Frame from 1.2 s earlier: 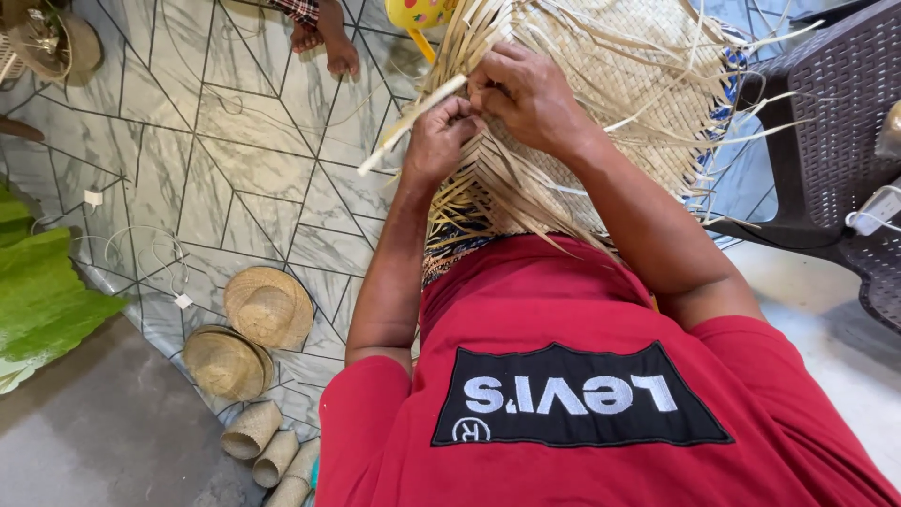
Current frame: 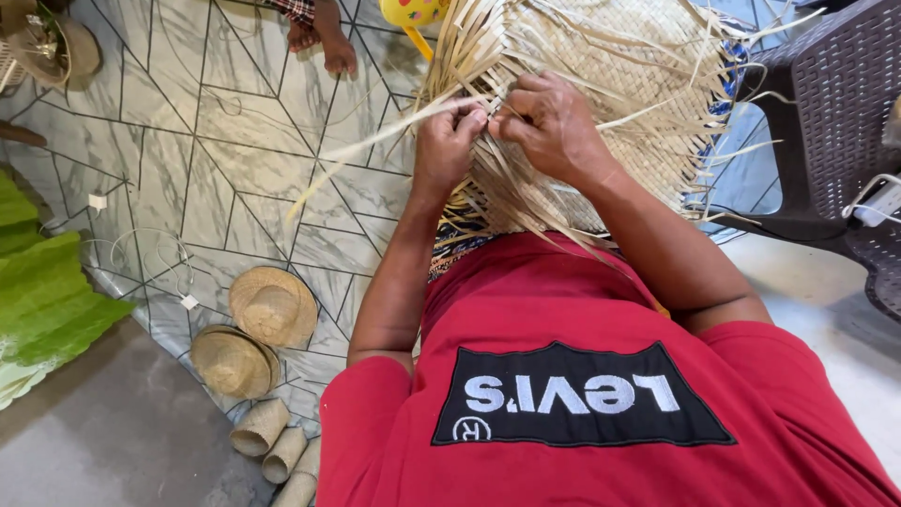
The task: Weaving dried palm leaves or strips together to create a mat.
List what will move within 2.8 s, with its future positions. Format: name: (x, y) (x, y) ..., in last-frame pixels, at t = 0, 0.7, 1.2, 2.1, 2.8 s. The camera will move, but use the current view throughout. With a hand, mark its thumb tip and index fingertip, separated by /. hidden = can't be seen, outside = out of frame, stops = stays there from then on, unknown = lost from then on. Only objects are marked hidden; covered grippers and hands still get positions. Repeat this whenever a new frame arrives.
dried palm leaf strip: (380, 137) (395, 91) (395, 101) (415, 128) (422, 146)
right hand: (491, 118)/(507, 128) (499, 82)/(490, 73) (481, 95)/(493, 93) (488, 90)/(484, 99) (499, 101)/(489, 90)

